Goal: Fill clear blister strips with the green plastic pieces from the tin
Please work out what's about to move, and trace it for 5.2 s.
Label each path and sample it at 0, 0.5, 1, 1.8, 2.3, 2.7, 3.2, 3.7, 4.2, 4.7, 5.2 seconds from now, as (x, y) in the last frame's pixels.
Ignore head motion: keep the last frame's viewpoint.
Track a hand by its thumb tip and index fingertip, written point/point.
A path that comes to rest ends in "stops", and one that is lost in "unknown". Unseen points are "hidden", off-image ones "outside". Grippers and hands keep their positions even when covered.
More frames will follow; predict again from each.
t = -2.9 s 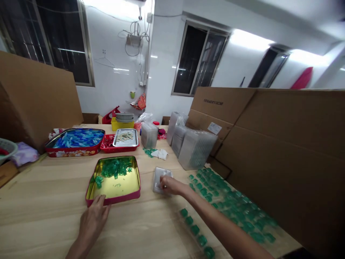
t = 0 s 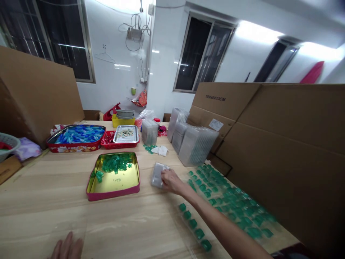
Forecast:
clear plastic sleeve: hidden hidden (160, 178) (135, 216) (133, 215) (108, 223) (68, 215) (76, 176) (87, 167) stops
clear plastic sleeve: hidden hidden hidden hidden hidden hidden hidden (15, 235) (18, 234) (30, 229) (44, 198)
right hand: (164, 182)/(163, 184) (145, 251)/(144, 248) (163, 191)/(160, 188) (123, 249)/(127, 252) (114, 255)/(120, 258) outside (5, 258)/outside (40, 190)/(33, 198) outside/(6, 244) outside/(7, 240) (38, 200)/(27, 207)

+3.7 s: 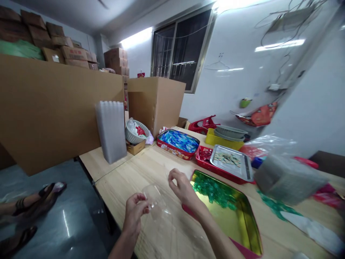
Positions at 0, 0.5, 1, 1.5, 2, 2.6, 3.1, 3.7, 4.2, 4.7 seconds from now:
clear plastic sleeve: (171, 174) (181, 172) stops
clear plastic sleeve: (154, 198) (157, 200) (161, 203) (169, 187) (179, 188) stops
handful of green plastic pieces: hidden hidden hidden hidden (198, 186) (201, 191) (210, 246) (213, 250) (196, 251) (191, 253)
left hand: (150, 201)/(146, 199) (157, 201)/(153, 198) (159, 202)/(156, 198) (144, 196)/(138, 192) (139, 208)/(132, 194) (176, 253)/(174, 220) (201, 226)/(208, 235) (215, 249)/(210, 246) (201, 255)/(198, 252) (195, 254)/(194, 257)
right hand: (171, 181)/(168, 184) (153, 199)/(155, 203) (156, 199)/(157, 202) (170, 188)/(166, 188) (182, 195)/(182, 195) (199, 195)/(195, 191) (208, 254)/(213, 252) (224, 250)/(223, 252) (209, 252)/(209, 251) (200, 236)/(197, 239)

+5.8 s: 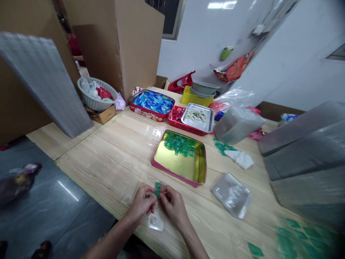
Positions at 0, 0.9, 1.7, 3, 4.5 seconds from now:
handful of green plastic pieces: (149, 199) (144, 202) (154, 194) (156, 195) (176, 194)
left hand: (159, 194)/(155, 193) (145, 180)/(154, 190) (143, 183)/(148, 190) (154, 205)/(157, 205) (169, 203)/(169, 204)
right hand: (161, 194)/(159, 196) (153, 206)/(142, 198) (159, 200)/(154, 202) (159, 206)/(157, 207) (181, 155)/(176, 153)

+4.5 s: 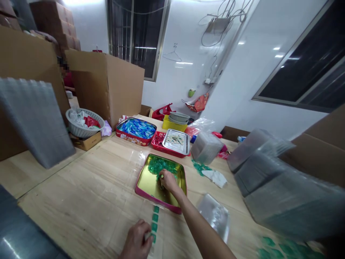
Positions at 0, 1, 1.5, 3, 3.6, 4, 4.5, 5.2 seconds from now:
clear blister strip: (155, 224) (155, 224) (155, 224) (152, 232) (149, 233) (177, 247) (186, 247) (186, 247)
clear blister strip: hidden hidden hidden (111, 222) (111, 222) (115, 231) (137, 239) (137, 239)
handful of green plastic pieces: (155, 219) (155, 219) (155, 219) (155, 219) (151, 225) (177, 238) (187, 241) (187, 241)
few green plastic pieces: (161, 176) (139, 230) (139, 233) (139, 242) (135, 233) (108, 223) (137, 243) (144, 234)
left hand: (151, 237)/(151, 238) (142, 221)/(143, 222) (151, 240)/(149, 240) (143, 249)/(146, 246) (135, 236)/(140, 236) (112, 223)/(115, 221) (130, 217)/(141, 222) (145, 235)/(142, 231)
right hand: (163, 179)/(158, 178) (152, 235)/(152, 228) (154, 246)/(159, 245) (155, 253)/(157, 246) (149, 251)/(142, 257) outside (145, 249)/(141, 239) (145, 240)/(142, 238)

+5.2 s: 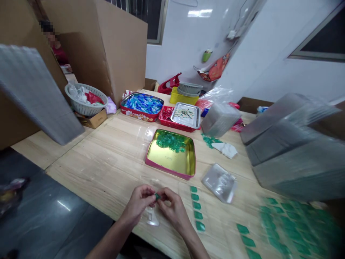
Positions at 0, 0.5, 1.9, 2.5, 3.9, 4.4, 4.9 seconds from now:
few green plastic pieces: (157, 196) (155, 189) (151, 182) stops
handful of green plastic pieces: hidden hidden (162, 141) (166, 148) (145, 200) stops
left hand: (158, 197)/(155, 194) (155, 191)/(155, 189) (150, 183)/(153, 183) (153, 174)/(152, 181) (149, 187)/(152, 185) unknown
right hand: (159, 199)/(156, 198) (154, 190)/(156, 186) (164, 144)/(157, 138) (165, 144)/(164, 144) (153, 194)/(147, 192) unknown

